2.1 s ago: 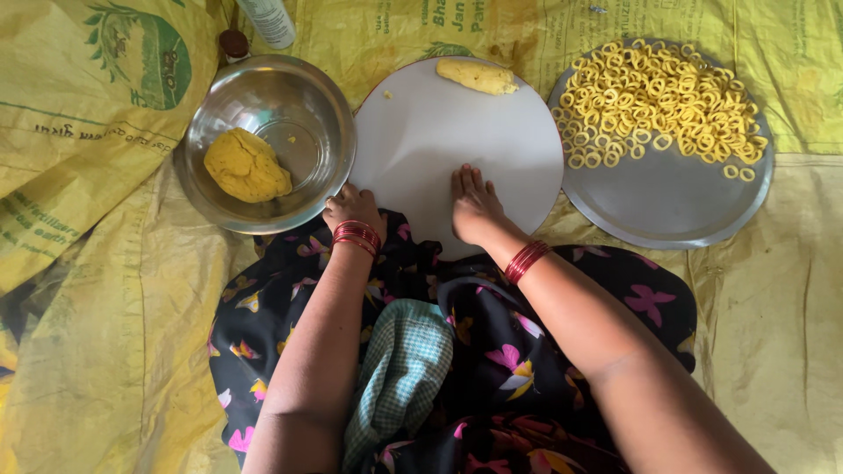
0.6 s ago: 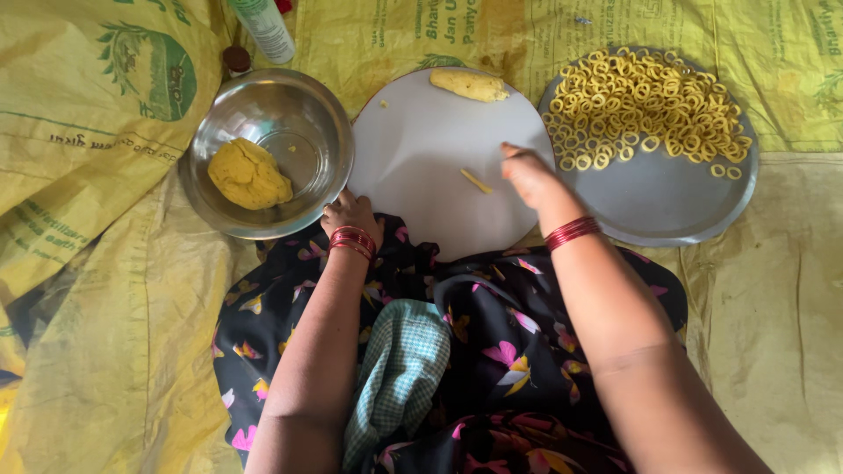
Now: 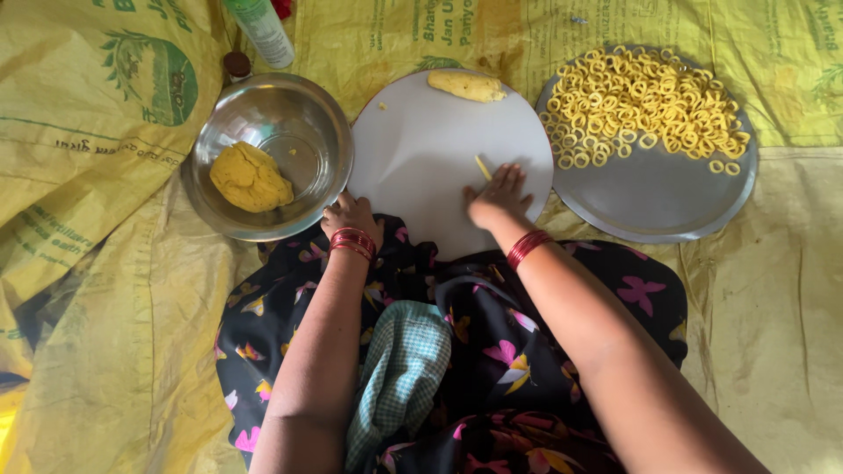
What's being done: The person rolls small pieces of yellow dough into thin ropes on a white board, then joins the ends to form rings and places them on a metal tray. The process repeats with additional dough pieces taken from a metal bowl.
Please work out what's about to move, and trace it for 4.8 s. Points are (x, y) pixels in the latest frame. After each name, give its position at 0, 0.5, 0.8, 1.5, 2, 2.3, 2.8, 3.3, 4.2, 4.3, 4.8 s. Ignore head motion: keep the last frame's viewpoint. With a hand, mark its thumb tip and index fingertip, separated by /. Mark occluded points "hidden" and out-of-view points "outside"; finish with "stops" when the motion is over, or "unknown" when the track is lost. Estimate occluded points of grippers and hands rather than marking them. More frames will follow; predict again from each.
thin yellow dough rope: (486, 172) (475, 174) (452, 190) (466, 178) (477, 171) (484, 167) (477, 164) (473, 161) (464, 155) (451, 167) (467, 163)
right hand: (465, 187)/(508, 161) (449, 194)/(491, 168) (421, 225)/(452, 192) (434, 208)/(473, 177) (440, 207)/(470, 168) (461, 184)/(493, 154) (451, 186)/(485, 152) (436, 187)/(462, 151) (433, 198)/(466, 154) (415, 213)/(443, 167) (431, 204)/(468, 164)

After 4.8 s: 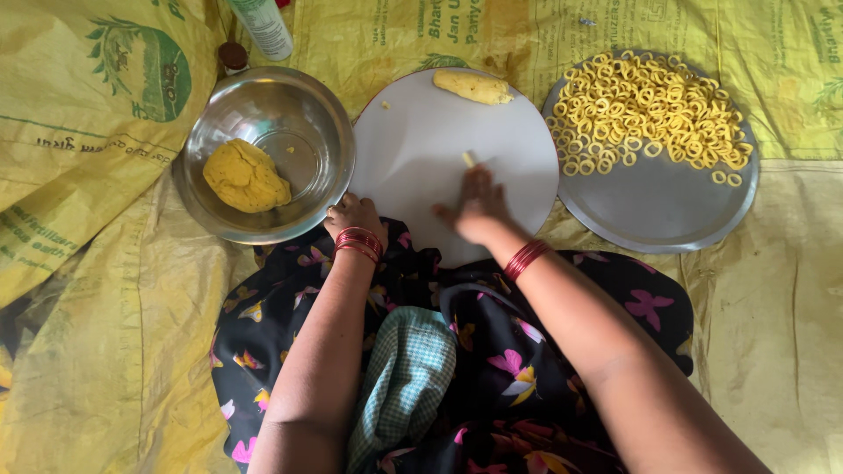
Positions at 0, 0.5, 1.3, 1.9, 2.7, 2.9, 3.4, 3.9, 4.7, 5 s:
thin yellow dough rope: (473, 166) (497, 162) (469, 180) (461, 185) (499, 169) (487, 171) (497, 172) (484, 186) (496, 177) (485, 159)
right hand: (434, 207)/(473, 166) (465, 188)/(508, 154) (423, 230)/(461, 194) (420, 237)/(457, 201) (503, 197)/(535, 167) (475, 211)/(502, 169) (486, 204)/(520, 167) (462, 233)/(491, 193) (471, 192)/(507, 160) (453, 198)/(486, 158)

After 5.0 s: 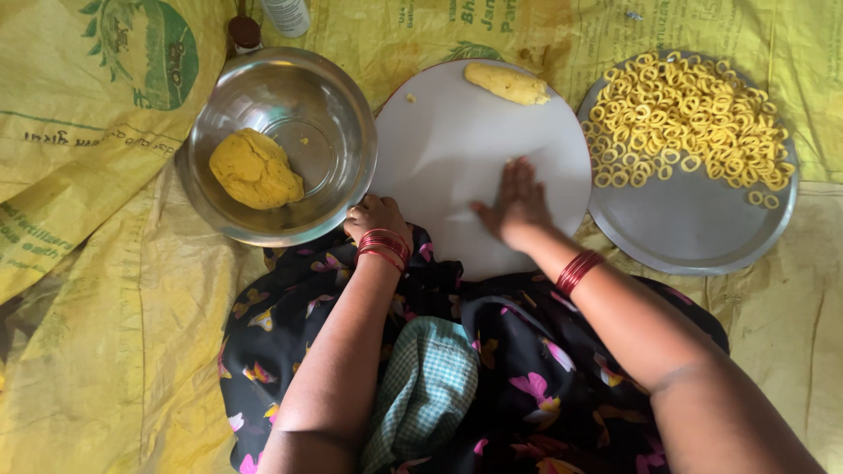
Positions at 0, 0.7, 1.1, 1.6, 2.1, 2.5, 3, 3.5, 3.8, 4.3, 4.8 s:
thin yellow dough rope: (510, 162) (529, 196) (540, 145) (503, 187) (470, 192) (510, 177) (503, 185) (507, 180) (492, 194) (490, 194) (497, 185)
right hand: (474, 202)/(510, 160) (458, 203)/(491, 161) (513, 160)/(548, 128) (527, 141)/(556, 125) (444, 231)/(473, 187) (557, 156)/(590, 143) (457, 230)/(493, 193) (463, 219)/(496, 183) (458, 242)/(490, 205) (454, 241)/(480, 203) (478, 212)/(516, 184)

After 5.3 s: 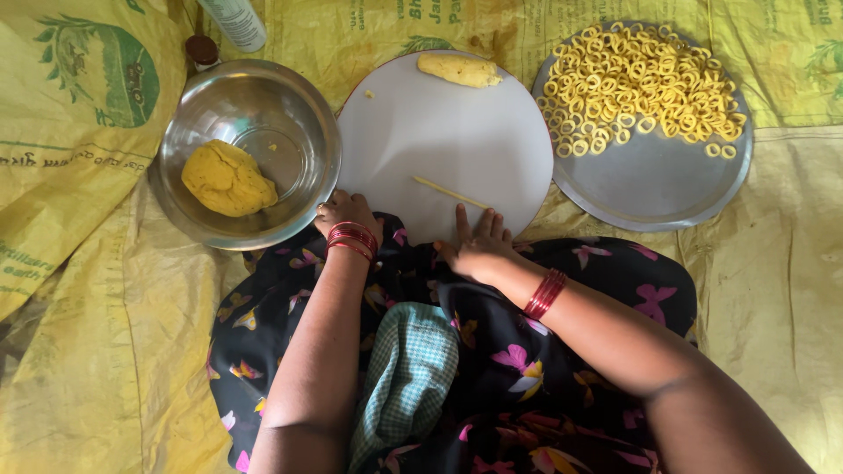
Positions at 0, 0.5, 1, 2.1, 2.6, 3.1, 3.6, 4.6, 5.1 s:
thin yellow dough rope: (453, 194) (461, 170) (452, 198) (458, 172) (451, 192) (450, 192) (459, 168) (456, 173) (458, 164)
right hand: (435, 243)/(462, 205) (448, 197)/(479, 160) (424, 261)/(442, 219) (432, 200)/(452, 155) (417, 237)/(433, 193) (420, 230)/(432, 187) (411, 185)/(424, 143) (408, 211)/(413, 171) (400, 179)/(406, 137)

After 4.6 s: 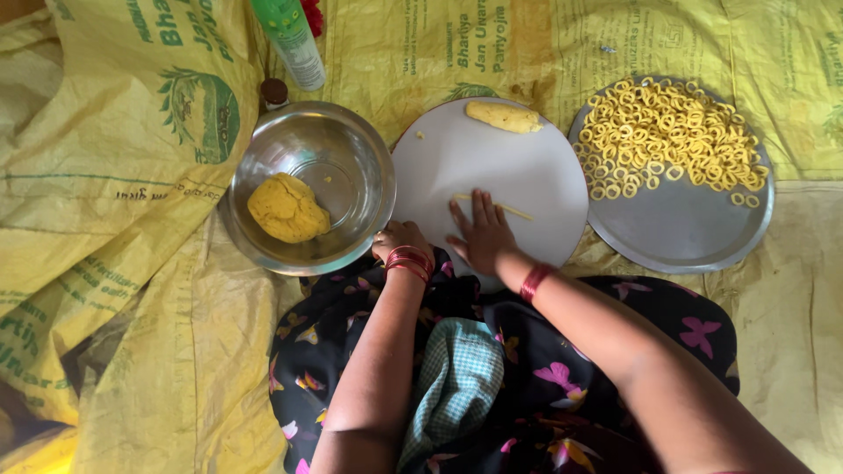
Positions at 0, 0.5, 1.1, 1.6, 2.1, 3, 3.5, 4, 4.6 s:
thin yellow dough rope: (495, 203) (496, 194) (494, 209) (485, 194) (491, 188) (482, 177) (475, 180) (478, 172) (480, 181)
right hand: (450, 237)/(454, 200) (443, 207)/(449, 170) (439, 236)/(441, 197) (440, 240)/(437, 204) (434, 188)/(431, 153) (429, 187)/(422, 151) (441, 242)/(429, 204) (433, 205)/(423, 167) (434, 200)/(425, 160)

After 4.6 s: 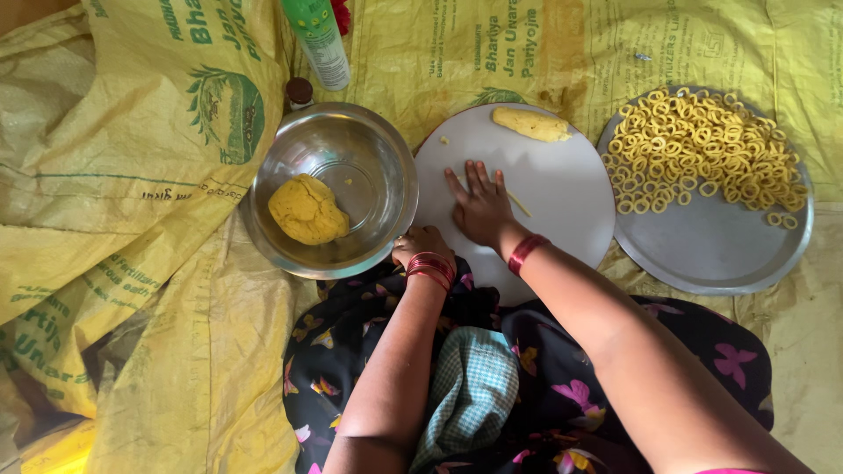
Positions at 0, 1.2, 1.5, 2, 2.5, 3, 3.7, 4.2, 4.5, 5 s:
thin yellow dough rope: (504, 192) (478, 185) (483, 188) (476, 184) (481, 179) (479, 199) (484, 191) (488, 207) (489, 198) (492, 221)
right hand: (456, 209)/(450, 169) (454, 247)/(439, 209) (444, 229)/(430, 193) (455, 243)/(438, 206) (456, 212)/(466, 173) (478, 258)/(473, 219) (485, 234)/(480, 198) (491, 245)/(495, 207) (501, 236)/(499, 198) (509, 265)/(511, 227)

